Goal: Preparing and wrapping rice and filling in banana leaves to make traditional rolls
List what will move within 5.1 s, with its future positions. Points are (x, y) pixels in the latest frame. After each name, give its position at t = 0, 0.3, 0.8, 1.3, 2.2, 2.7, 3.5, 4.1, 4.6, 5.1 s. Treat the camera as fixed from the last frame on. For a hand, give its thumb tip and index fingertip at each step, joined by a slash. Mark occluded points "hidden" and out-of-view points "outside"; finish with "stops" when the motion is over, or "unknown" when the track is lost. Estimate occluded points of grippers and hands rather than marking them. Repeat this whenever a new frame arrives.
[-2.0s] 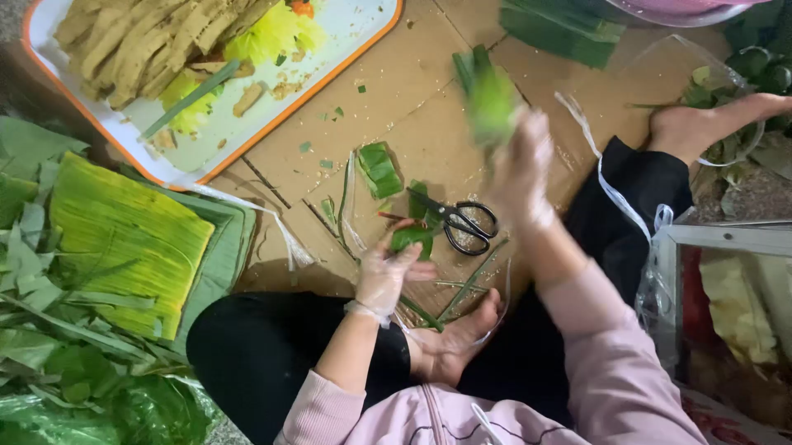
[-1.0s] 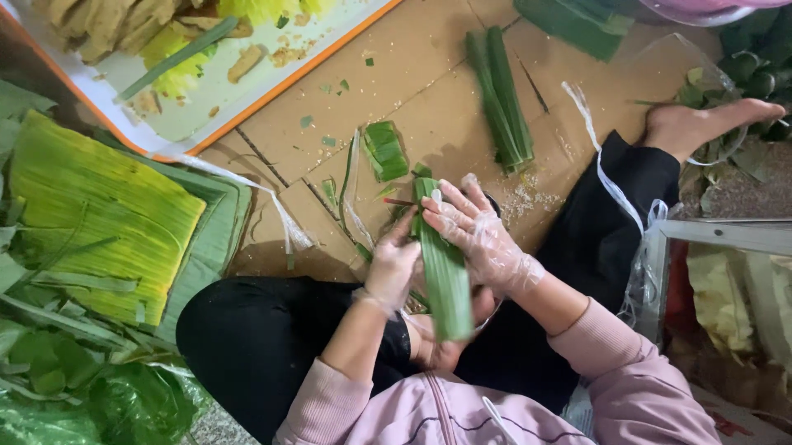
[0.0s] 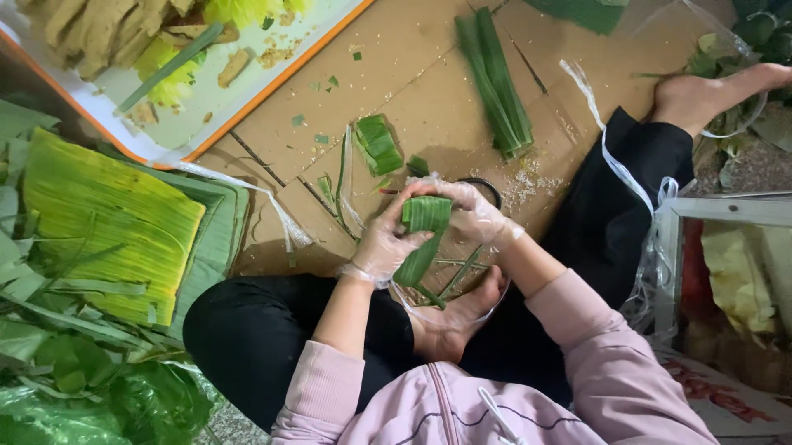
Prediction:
banana leaf roll: (426, 216) (429, 228) (428, 251) (424, 207) (432, 200) (419, 202) (423, 213) (423, 215) (428, 216) (431, 211)
wide banana leaf strip: (422, 235) (429, 233) (431, 254) (425, 210) (432, 200) (419, 202) (423, 213) (423, 215) (428, 216) (431, 211)
long banana leaf strip: hidden hidden hidden hidden hidden hidden (489, 55) (576, 67) (484, 133) (472, 153)
left hand: (435, 241)/(417, 182) (437, 250)/(427, 207) (417, 284)/(431, 247) (428, 229)/(412, 186) (440, 223)/(429, 178) (439, 223)/(414, 187) (440, 226)/(428, 183) (438, 225)/(423, 190) stops
right hand: (437, 219)/(419, 199) (426, 233)/(413, 196) (469, 213)/(451, 190) (460, 214)/(448, 198) (452, 218)/(457, 211) (522, 94)/(513, 91) (505, 80)/(512, 73) (552, 71)/(549, 82) (461, 149)/(478, 125) (440, 161)/(438, 165)

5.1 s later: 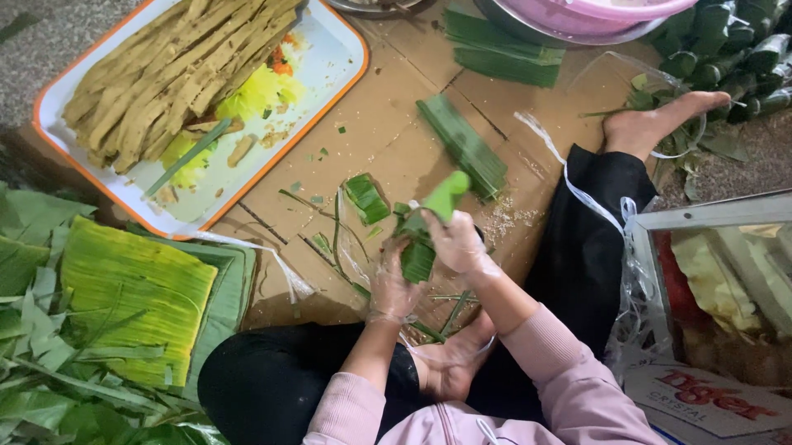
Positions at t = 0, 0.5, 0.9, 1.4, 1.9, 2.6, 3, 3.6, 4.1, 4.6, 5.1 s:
long banana leaf strip: (442, 201) (447, 238) (408, 276) (408, 279) (407, 287) (407, 288) (407, 286) (409, 261) (410, 261) (413, 258) (417, 259)
left hand: (427, 277)/(409, 241) (427, 266)/(404, 238) (402, 257)/(400, 235) (387, 254)/(399, 236) (402, 258)/(405, 238) (404, 246)/(398, 238) (414, 260)/(406, 237) (400, 264)/(395, 235) (433, 287)/(416, 225) (429, 272)/(421, 241) (432, 274)/(423, 244)
right hand: (415, 213)/(413, 217) (418, 242)/(410, 230) (408, 282)/(397, 254) (439, 283)/(398, 253) (409, 265)/(402, 247) (407, 264)/(395, 245) (397, 270)/(402, 242) (386, 276)/(401, 237) (388, 291)/(391, 248) (444, 261)/(433, 252) (441, 271)/(433, 263)

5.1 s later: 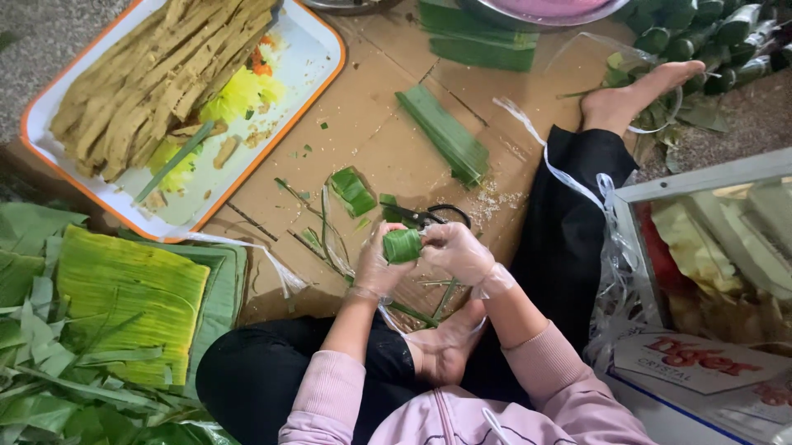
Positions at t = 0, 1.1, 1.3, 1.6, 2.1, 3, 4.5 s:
banana leaf roll: (401, 246) (394, 238) (399, 244) (391, 247) (395, 245) (398, 235) (432, 242)
white plastic string: (470, 333) (470, 333) (470, 333) hidden hidden (504, 200) (448, 226)
left hand: (416, 260)/(405, 231) (416, 251)/(400, 219) (421, 263)/(402, 221) (374, 215)/(382, 224) (424, 246)/(375, 208) (416, 240)/(392, 214) (437, 260)/(416, 208)
right hand: (425, 256)/(416, 249) (418, 267)/(385, 214) (389, 275)/(369, 217) (373, 274)/(376, 234) (379, 260)/(381, 231) (537, 197)/(550, 190) (420, 216)/(416, 228)

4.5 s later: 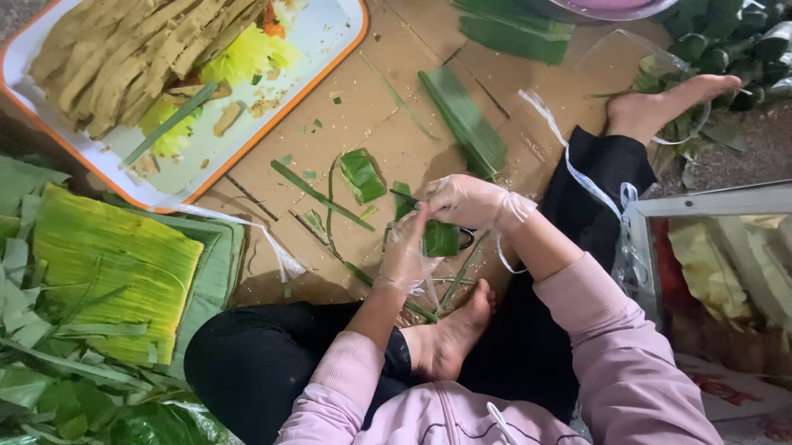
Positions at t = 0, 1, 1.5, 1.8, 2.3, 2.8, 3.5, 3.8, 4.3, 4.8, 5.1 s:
banana leaf roll: (441, 239) (447, 234) (455, 245) (461, 251) (419, 213) (420, 209) (416, 214) (415, 235) (432, 268) stops
white plastic string: (464, 229) (450, 269) (434, 271) (458, 277) (448, 240) (435, 238) (435, 227) (423, 240) (402, 224) (409, 227) (417, 221)
left hand: (443, 256)/(427, 202) (447, 249)/(437, 212) (450, 245)/(460, 230) (448, 256)/(449, 237) (434, 228)/(407, 198) (430, 216)/(397, 197) (414, 236)/(388, 201) (419, 236)/(404, 231) (406, 228)/(403, 227) (394, 211)/(399, 203) (408, 224)/(403, 225)
right hand: (433, 213)/(427, 224) (455, 276)/(451, 270) (439, 249)/(444, 251) (451, 243)/(455, 234) (441, 227)/(437, 221) (436, 246)/(432, 235) (435, 253)/(429, 246) (417, 242)/(412, 244) (418, 238)/(411, 230) (413, 232)/(414, 232) (414, 230)/(416, 226)

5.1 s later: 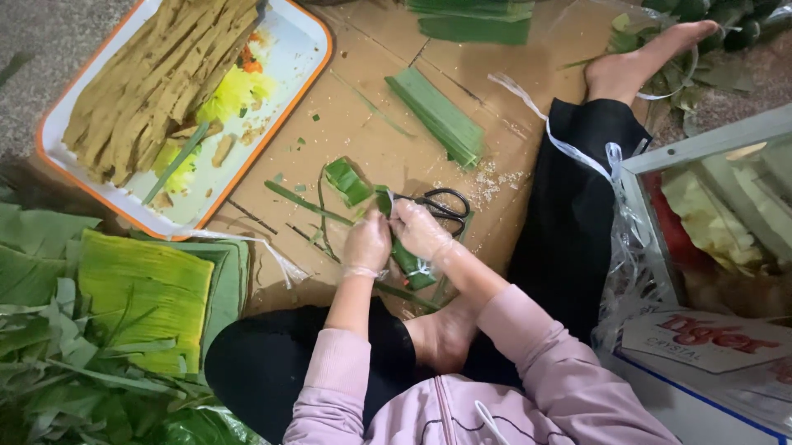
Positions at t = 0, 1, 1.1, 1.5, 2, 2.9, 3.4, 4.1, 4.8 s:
white plastic string: (387, 213) (380, 217) (381, 218) (387, 225) (393, 225) (393, 227) (390, 232) (381, 240) (420, 255)
left hand: (387, 219)/(385, 221) (388, 234)/(391, 232) (388, 236)/(392, 233) (386, 236)/(387, 233) (391, 231)/(383, 239) (387, 237)/(382, 244) (388, 237)/(384, 244) (362, 218)/(362, 227) (386, 238)/(385, 238)
right hand: (391, 222)/(392, 219) (391, 235)/(389, 230) (392, 233)/(391, 233) (394, 237)/(398, 235) (407, 213)/(407, 224) (406, 226)/(414, 227) (391, 236)/(392, 231) (386, 238)/(383, 233) (392, 236)/(388, 227)

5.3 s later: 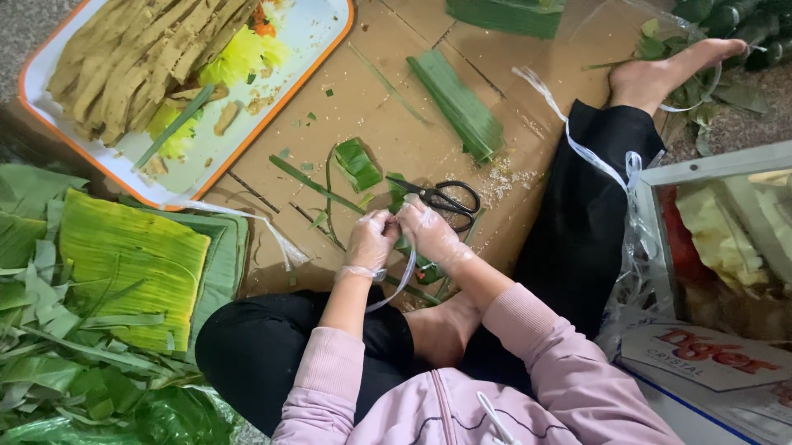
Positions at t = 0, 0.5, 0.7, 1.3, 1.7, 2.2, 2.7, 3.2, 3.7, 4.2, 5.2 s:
banana leaf roll: (418, 257) (418, 257) (418, 257) (410, 222) (410, 248) (403, 243) (399, 243) (404, 248) (404, 245) (404, 245) (398, 257)
white plastic string: (408, 262) (414, 256) (429, 254) (404, 228) (371, 241) (344, 252) (341, 251) (337, 248) (377, 243) (387, 242) (398, 232)
black scissors: (439, 199) (439, 199) (439, 199) (439, 199) (439, 199) (439, 199) (439, 199) (439, 199) (451, 213) (432, 281) (455, 222)
left hand: (396, 227)/(395, 224) (391, 226)/(394, 222) (387, 224)/(388, 220) (402, 222)/(395, 223) (399, 224)/(387, 219) (394, 225)/(388, 211) (393, 227)/(387, 215) (395, 231)/(386, 222) (382, 254)/(375, 242) (384, 265)/(383, 270) (383, 235)/(400, 241)
right hand: (401, 223)/(402, 216) (406, 225)/(407, 221) (415, 228)/(418, 224) (398, 258)/(399, 273) (411, 272)/(403, 234) (390, 230)/(397, 208) (392, 231)/(398, 213) (409, 226)/(412, 213) (450, 231)/(456, 224) (421, 278)/(436, 290) (401, 273)/(408, 241)

